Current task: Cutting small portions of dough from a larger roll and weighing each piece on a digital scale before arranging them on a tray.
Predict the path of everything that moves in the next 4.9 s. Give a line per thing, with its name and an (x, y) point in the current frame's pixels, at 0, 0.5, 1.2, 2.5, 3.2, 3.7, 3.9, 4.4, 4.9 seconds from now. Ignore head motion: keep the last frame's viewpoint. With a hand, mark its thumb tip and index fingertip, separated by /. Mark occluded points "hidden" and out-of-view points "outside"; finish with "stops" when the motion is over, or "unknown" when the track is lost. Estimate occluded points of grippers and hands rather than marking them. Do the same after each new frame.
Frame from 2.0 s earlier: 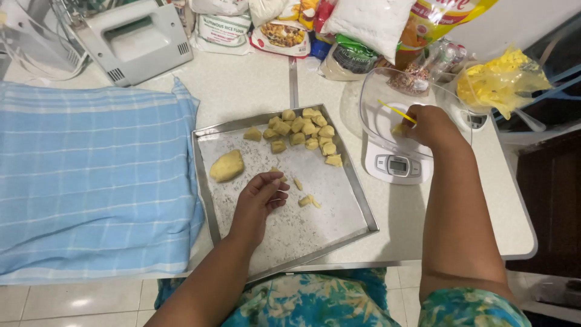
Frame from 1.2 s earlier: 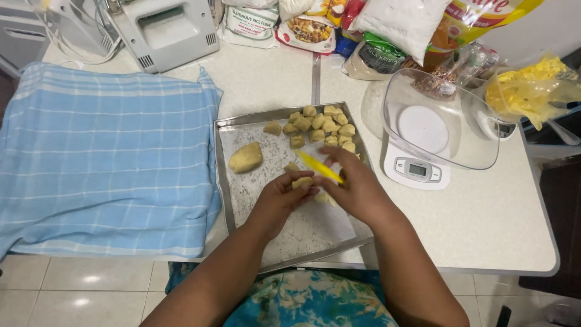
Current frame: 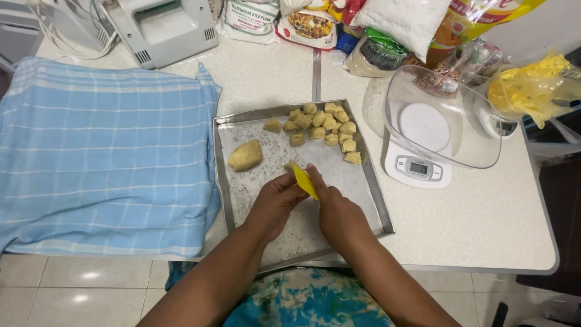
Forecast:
yellow plastic spatula: (306, 183) (323, 189) (322, 154) (319, 142) (330, 170) (332, 155) (314, 173) (302, 176) (302, 178)
small dough piece: (294, 177) (289, 174) hidden (320, 194) (324, 187) (301, 177) (294, 174) stops
left hand: (310, 183)/(312, 170) (281, 169)/(289, 159) (292, 173)/(295, 162) (310, 186)/(306, 168) (298, 182)/(300, 170) (307, 181)/(308, 173) (301, 176)/(299, 170) (297, 171)/(301, 162) (303, 173)/(304, 163)
right hand: (324, 202)/(312, 169) (332, 204)/(323, 187) (326, 169)/(321, 151) (314, 166)/(306, 159) (333, 197)/(332, 185) (322, 176)/(329, 154) (322, 192)/(318, 167) (314, 197)/(309, 167) (316, 198)/(310, 163)

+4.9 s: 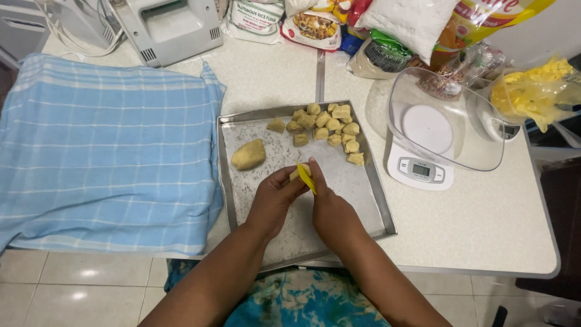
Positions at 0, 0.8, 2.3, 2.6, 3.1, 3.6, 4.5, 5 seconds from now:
yellow plastic spatula: (307, 179) (325, 184) (459, 90) (459, 92) (453, 98) (445, 104) (437, 98) (337, 104)
small dough piece: (296, 174) (294, 170) (425, 133) (425, 133) (425, 133) (425, 133) (437, 118) hidden
left hand: (308, 174)/(308, 164) (286, 165)/(298, 157) (294, 172)/(299, 167) (294, 174)/(300, 167) (294, 175)/(300, 169) (294, 175)/(300, 170) (293, 170)/(296, 162) (311, 191)/(318, 176)
right hand: (320, 199)/(315, 164) (332, 203)/(330, 185) (447, 117)/(453, 113) (450, 112)/(457, 116) (445, 116)/(453, 121) (436, 128)/(444, 129) (431, 124)/(440, 116) (351, 125)/(350, 110)

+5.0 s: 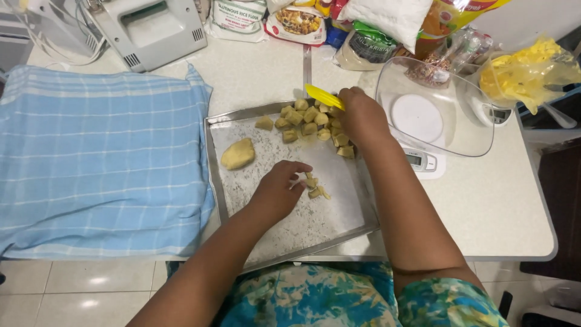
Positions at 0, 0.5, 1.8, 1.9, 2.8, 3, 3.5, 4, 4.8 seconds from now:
yellow plastic spatula: (325, 97) (321, 167) (358, 163) (363, 168) (346, 159) (353, 160) (337, 157) (350, 151) (301, 161)
large dough roll: (238, 154) (238, 154) (238, 154) (238, 154) (238, 154) (238, 154) (250, 148) (245, 148) (279, 165)
clump of dough scraps: (315, 187) (312, 185) (320, 171) (324, 170) (324, 169) (324, 172) (337, 178) (344, 177) (344, 177)
left hand: (303, 186)/(309, 171) (310, 189)/(311, 174) (321, 173)/(319, 168) (323, 170)/(323, 170) (320, 169)/(319, 164) (322, 175)/(318, 171) (257, 156)/(253, 134) (241, 160)/(238, 143) (276, 178)/(268, 152)
right hand: (340, 117)/(338, 102) (321, 203)/(325, 180) (316, 181)/(323, 164) (318, 178)/(325, 166) (321, 181)/(327, 166) (318, 178)/(320, 170) (340, 184)/(348, 170) (347, 170)/(360, 161) (312, 186)/(315, 189)

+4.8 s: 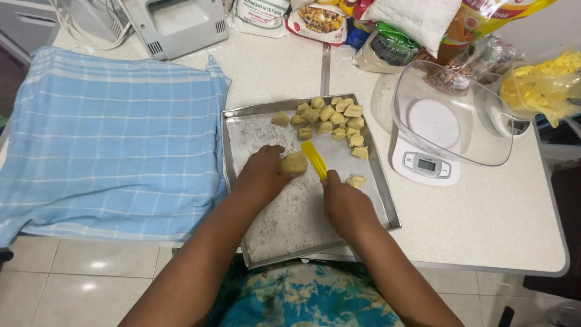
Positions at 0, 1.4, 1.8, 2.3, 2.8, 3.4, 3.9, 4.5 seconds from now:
yellow plastic spatula: (315, 161) (290, 154) (299, 168) (306, 180) (337, 182) (322, 168) (306, 168) (298, 157)
large dough roll: (292, 163) (292, 158) (291, 161) (269, 148) (261, 151) stops
left hand: (289, 176)/(282, 150) (290, 174)/(283, 163) (289, 171)/(280, 162) (267, 155)/(264, 143) (284, 165)/(303, 154) (302, 172)/(292, 160) (298, 173)/(293, 162) (297, 174)/(292, 163)
right hand: (325, 186)/(327, 189) (304, 178)/(300, 178) (313, 201)/(312, 196) (329, 213)/(326, 205) (345, 208)/(345, 207) (331, 189)/(331, 196) (314, 188)/(315, 195) (310, 181)/(310, 179)

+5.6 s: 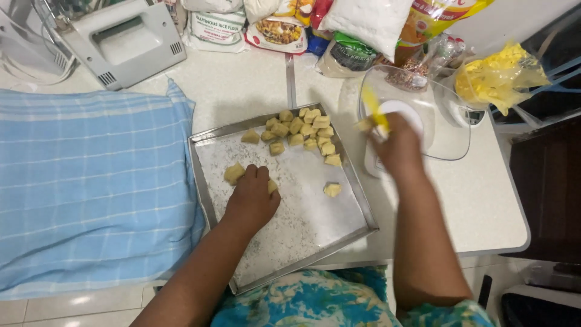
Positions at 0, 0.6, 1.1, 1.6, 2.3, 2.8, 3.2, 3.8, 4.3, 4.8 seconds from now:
yellow plastic spatula: (375, 111) (418, 91) (421, 95) (415, 95) (401, 107) (396, 108) (307, 99) (290, 131) (283, 182) (283, 182)
small dough piece: (364, 125) (397, 131) (397, 131) (397, 131) (398, 131) (395, 129) (308, 116) (295, 113) stops
left hand: (271, 191)/(266, 182) (272, 190)/(265, 181) (276, 191)/(267, 177) (276, 191)/(267, 177) (276, 191)/(267, 177) (268, 191)/(277, 183) (271, 185)/(273, 167) (275, 190)/(271, 177) stops
right hand: (368, 135)/(378, 120) (419, 124)/(419, 114) (423, 113)/(429, 116) (416, 111)/(422, 114) (406, 127)/(409, 121) (402, 131)/(407, 124) (318, 124)/(321, 110) (303, 153)/(304, 143) (302, 210)/(300, 208) (301, 204)/(300, 204)

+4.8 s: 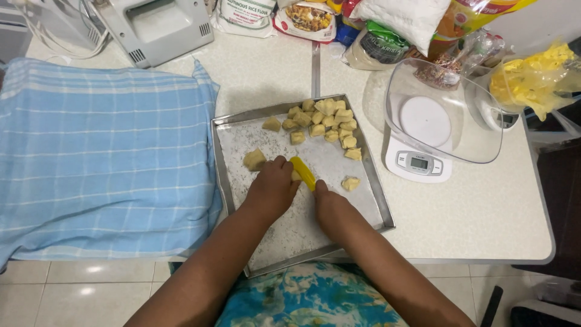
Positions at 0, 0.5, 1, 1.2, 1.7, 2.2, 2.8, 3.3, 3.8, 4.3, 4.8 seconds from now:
yellow plastic spatula: (303, 173) (296, 166) (329, 188) (344, 151) (351, 121) (424, 86) (471, 70) (458, 77) (450, 80) (437, 87) (417, 99)
medium dough chunk: (296, 174) (294, 175) (297, 169) (302, 171) (304, 173) hidden hidden hidden (303, 181) (304, 178) (304, 186)
small dough piece: hidden hidden hidden hidden (343, 150) (420, 124) stops
left hand: (295, 181)/(290, 170) (293, 178)/(287, 170) (297, 176)/(295, 165) (304, 182)/(302, 164) (309, 188)/(308, 163) (303, 194)/(308, 178) (302, 192)/(310, 173) (302, 191)/(309, 172) (300, 185)/(308, 178) (299, 186)/(307, 174) (305, 187)/(306, 184)
right hand: (321, 197)/(319, 196) (313, 193)/(309, 190) (351, 222)/(347, 212) (330, 187)/(347, 164) (337, 165)/(347, 152) (420, 129)/(427, 117) (470, 95)/(461, 105) (456, 100)/(454, 108) (455, 102)/(446, 107) (437, 108)/(446, 118) (420, 125)/(422, 112)

